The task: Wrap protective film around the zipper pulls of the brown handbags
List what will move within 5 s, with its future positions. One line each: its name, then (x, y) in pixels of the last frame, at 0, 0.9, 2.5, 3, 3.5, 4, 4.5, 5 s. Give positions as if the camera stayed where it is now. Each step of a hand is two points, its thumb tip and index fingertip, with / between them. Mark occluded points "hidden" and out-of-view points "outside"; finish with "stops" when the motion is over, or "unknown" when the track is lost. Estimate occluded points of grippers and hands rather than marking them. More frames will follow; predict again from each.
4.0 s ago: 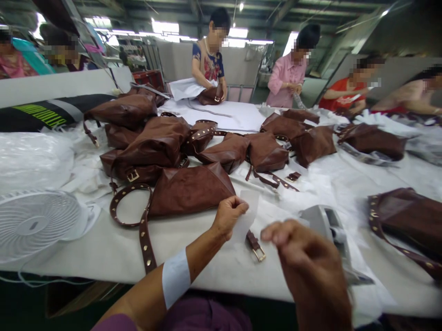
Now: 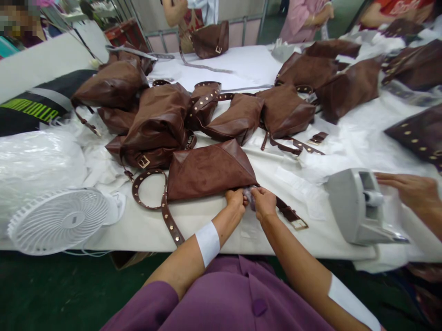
strip of clear adhesive tape: hidden hidden hidden hidden (383, 209) (391, 210) (396, 235) (395, 237)
left hand: (245, 190)/(242, 191) (255, 188)/(250, 191) (255, 185)/(249, 190) (251, 186)/(247, 188) stops

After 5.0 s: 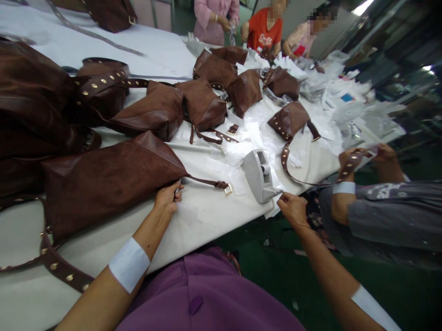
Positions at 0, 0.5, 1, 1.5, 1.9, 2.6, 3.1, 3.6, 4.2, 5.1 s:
brown handbag with studded strap: (114, 182) (122, 179) (119, 180) (116, 179) (119, 181) (122, 180) (120, 182) (120, 182) (121, 181) (124, 185)
small piece of translucent protective film: (178, 198) (193, 202) (195, 202) (195, 202) (201, 208) (197, 210) (194, 210) (196, 207) (198, 202) (200, 200)
strip of clear adhesive tape: (278, 192) (179, 190) (176, 191) (176, 191) (181, 192) (178, 195) (178, 199) (180, 196) (181, 195) hidden
left hand: (183, 181)/(179, 185) (180, 187)/(178, 192) (177, 193)/(179, 194) (175, 190)/(175, 194) (179, 192)/(179, 194) (179, 193)/(178, 195) (179, 192)/(177, 198) (174, 195)/(181, 199) (173, 198)/(173, 201) (187, 206)/(197, 194)
right hand: (277, 205)/(280, 207) (180, 193)/(182, 195) (177, 192)/(177, 192) (176, 192)/(175, 189) (184, 194)/(186, 188) (184, 194)/(185, 193) (177, 196)/(176, 200) (180, 195)/(185, 195) (184, 197)/(187, 197) (187, 201)/(189, 203)

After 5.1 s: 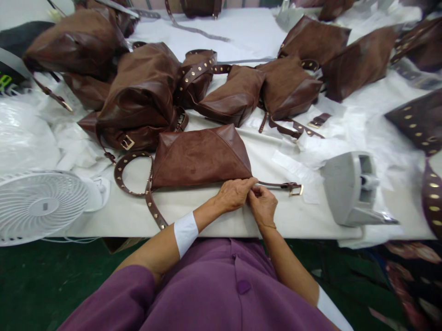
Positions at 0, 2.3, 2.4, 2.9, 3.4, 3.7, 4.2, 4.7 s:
brown handbag with studded strap: (201, 159) (199, 164) (201, 164) (185, 148) (202, 150) (203, 148) (206, 151) (216, 156)
small piece of translucent protective film: (253, 192) (250, 212) (251, 212) (244, 157) (266, 167) stops
long translucent plastic sleeve: hidden hidden hidden hidden hidden (384, 240) (376, 238) outside
left hand: (249, 193)/(261, 185) (137, 207)/(142, 192) (139, 213)/(146, 198) (174, 230)/(177, 235) (249, 219)/(249, 218) (253, 210)/(253, 210) (256, 212)/(254, 214) (281, 222)/(279, 197)
right hand: (249, 188)/(249, 192) (241, 184)/(239, 185) (241, 184)/(240, 186) (246, 135)/(242, 145) (332, 183)/(324, 172) (412, 234)/(409, 227) (396, 216)/(391, 218) outside

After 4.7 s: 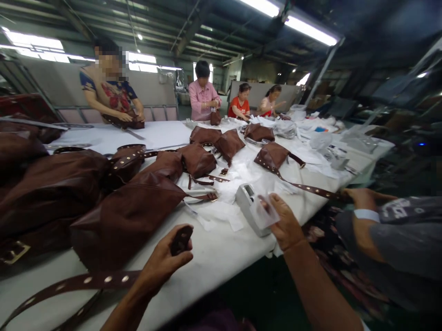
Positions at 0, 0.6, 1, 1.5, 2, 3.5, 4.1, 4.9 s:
brown handbag with studded strap: (128, 221) (112, 226) (109, 221) (95, 228) (75, 237) (97, 228) (104, 225) (118, 221)
long translucent plastic sleeve: (267, 212) (203, 224) (202, 255) (196, 261) (201, 262) (205, 258) (207, 258) (224, 243)
left hand: (192, 253)/(192, 234) (146, 251)/(151, 242) (103, 260)/(94, 255) (83, 274)/(88, 267) (51, 289)/(58, 283) (84, 274)/(90, 272) (85, 278)/(88, 279) (100, 269)/(102, 271)
right hand: (266, 196)/(268, 202) (164, 217)/(172, 222) (162, 258)/(168, 252) (124, 256)/(135, 256) (131, 260)/(140, 254) (136, 260)/(146, 254) (136, 260)/(140, 255) (170, 255)/(179, 258)

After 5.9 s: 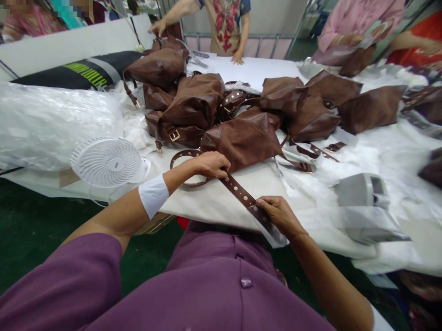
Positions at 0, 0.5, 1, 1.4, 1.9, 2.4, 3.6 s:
brown handbag with studded strap: (240, 142) (239, 143) (239, 148) (240, 149) (243, 149) (239, 160) (256, 160)
long translucent plastic sleeve: (311, 222) (262, 233) (248, 212) (260, 243) (267, 240) (281, 247) (307, 266)
left hand: (225, 176)/(222, 175) (230, 190)/(228, 185) (241, 201)/(239, 199) (250, 212)/(256, 204) (228, 205)/(228, 204) (232, 222)/(237, 218) (282, 192)/(282, 192)
right hand: (256, 201)/(255, 211) (247, 200)/(252, 211) (249, 198)/(247, 206) (258, 225)/(250, 231) (265, 238)/(270, 248) (278, 248)/(282, 259) (316, 252)/(301, 253)

